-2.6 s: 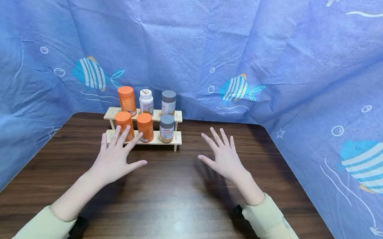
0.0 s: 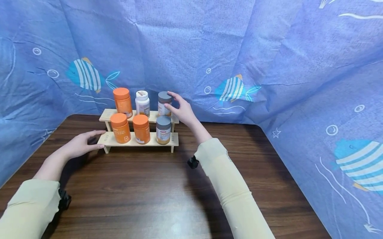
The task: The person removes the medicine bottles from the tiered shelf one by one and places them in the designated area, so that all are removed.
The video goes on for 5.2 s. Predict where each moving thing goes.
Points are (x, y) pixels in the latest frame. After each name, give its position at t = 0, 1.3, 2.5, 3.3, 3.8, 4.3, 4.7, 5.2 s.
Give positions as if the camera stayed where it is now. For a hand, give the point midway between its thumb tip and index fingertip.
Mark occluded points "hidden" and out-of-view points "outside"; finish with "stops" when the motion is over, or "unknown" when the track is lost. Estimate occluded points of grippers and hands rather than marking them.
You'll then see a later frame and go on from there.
gray-capped supplement bottle: (165, 104) (165, 104) (187, 107) (196, 120) (196, 127) stops
right hand: (165, 97) (165, 96) (190, 98) (200, 113) (200, 121) (201, 122) (202, 118) (201, 108)

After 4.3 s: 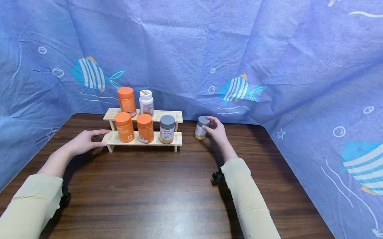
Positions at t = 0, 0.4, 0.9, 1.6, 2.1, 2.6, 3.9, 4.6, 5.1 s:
right hand: (204, 122) (206, 118) (205, 107) (196, 94) (180, 88) (163, 87) (148, 92) stops

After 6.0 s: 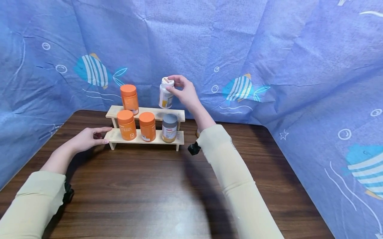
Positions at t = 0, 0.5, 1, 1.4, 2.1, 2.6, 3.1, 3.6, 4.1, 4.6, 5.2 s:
white medicine bottle: (166, 93) (180, 93) (195, 96) (206, 100) (221, 109) (225, 117) (224, 124) (222, 130) stops
right hand: (166, 81) (181, 81) (198, 85) (209, 90) (225, 100) (229, 109) (227, 117) (225, 123) (225, 124) (227, 121) (223, 112)

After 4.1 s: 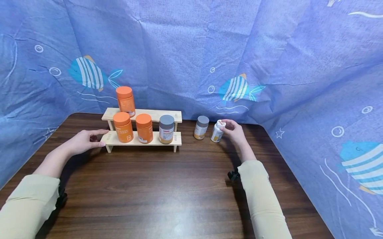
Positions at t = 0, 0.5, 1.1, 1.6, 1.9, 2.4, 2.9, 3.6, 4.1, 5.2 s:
right hand: (222, 124) (223, 121) (219, 112) (211, 104) (204, 100) (188, 90) (168, 83) (143, 84) (127, 86) (123, 94)

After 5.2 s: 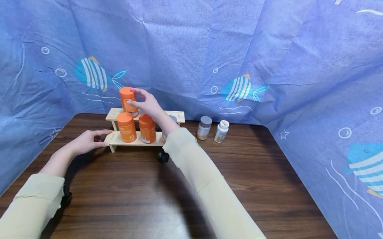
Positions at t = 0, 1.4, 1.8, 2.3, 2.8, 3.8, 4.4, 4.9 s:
orange supplement bottle: (129, 102) (129, 102) (132, 102) (136, 98) (144, 94) (162, 89) (180, 88) (202, 87)
right hand: (126, 94) (126, 93) (129, 94) (134, 88) (143, 83) (162, 76) (182, 74) (207, 73)

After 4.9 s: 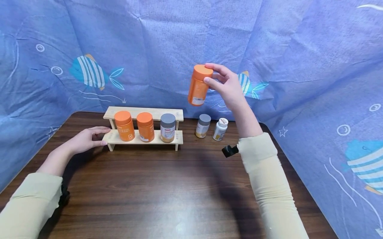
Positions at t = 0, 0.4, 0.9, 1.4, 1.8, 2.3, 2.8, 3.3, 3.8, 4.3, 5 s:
orange supplement bottle: (200, 85) (215, 87) (231, 92) (244, 101) (245, 109) (243, 117) (239, 126) (236, 130) stops
right hand: (205, 71) (222, 74) (239, 82) (252, 92) (253, 100) (250, 109) (245, 120) (241, 124) (241, 123) (243, 119) (235, 112)

